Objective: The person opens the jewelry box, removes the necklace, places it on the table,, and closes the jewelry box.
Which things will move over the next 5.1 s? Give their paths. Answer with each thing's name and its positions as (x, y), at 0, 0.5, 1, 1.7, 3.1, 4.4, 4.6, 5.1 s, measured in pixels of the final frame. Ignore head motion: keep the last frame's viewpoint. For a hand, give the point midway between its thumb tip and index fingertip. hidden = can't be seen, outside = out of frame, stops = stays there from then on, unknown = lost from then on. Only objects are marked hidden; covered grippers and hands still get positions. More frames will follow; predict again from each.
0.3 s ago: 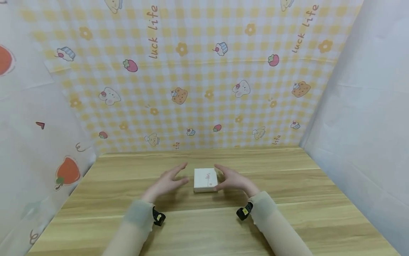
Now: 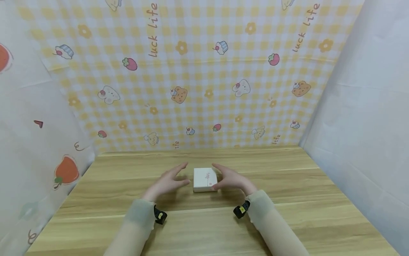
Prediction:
white jewelry box lid: (205, 178) (205, 178) (205, 177) (204, 177) (204, 173) (204, 169) stops
left hand: (186, 173) (189, 174) (191, 175) (191, 177) (195, 177) (198, 174) stops
right hand: (209, 176) (207, 175) (206, 175) (204, 179) (205, 175) (203, 171) stops

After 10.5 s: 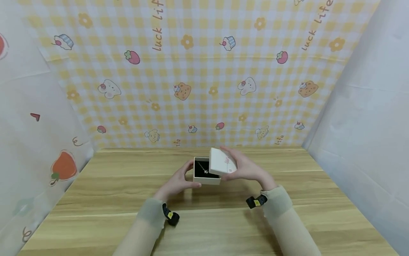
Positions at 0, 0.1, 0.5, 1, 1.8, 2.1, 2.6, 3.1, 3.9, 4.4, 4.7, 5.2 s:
white jewelry box lid: (222, 161) (225, 161) (235, 163) (239, 168) (240, 178) (240, 179) (241, 181) stops
right hand: (220, 163) (222, 163) (232, 164) (237, 169) (237, 179) (236, 182) (236, 186) (238, 185) (238, 182) (217, 166) (211, 166) (211, 168)

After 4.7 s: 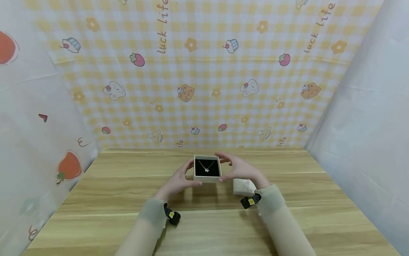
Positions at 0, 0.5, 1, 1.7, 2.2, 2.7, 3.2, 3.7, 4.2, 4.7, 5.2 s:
white jewelry box base: (207, 169) (208, 171) (207, 170) (207, 172) (206, 175) (205, 177) (205, 179) (204, 181) (204, 182) stops
silver pendant necklace on black pad: (207, 169) (208, 170) (207, 170) (206, 172) (206, 174) (205, 176) (205, 179) (204, 181) (203, 182) stops
left hand: (197, 171) (199, 173) (199, 172) (197, 171) (196, 174) (196, 177) (195, 180) (195, 182) (195, 182) stops
right hand: (214, 166) (213, 169) (214, 169) (213, 171) (212, 174) (211, 176) (210, 178) (209, 181) (209, 182) (209, 183) (208, 185)

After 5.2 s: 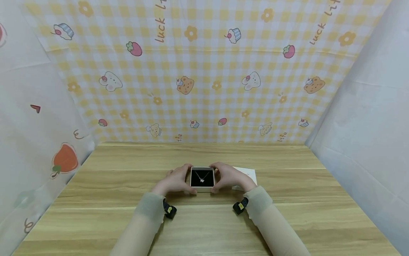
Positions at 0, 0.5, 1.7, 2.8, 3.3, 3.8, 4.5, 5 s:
left hand: (193, 180) (191, 178) (197, 170) (196, 177) stops

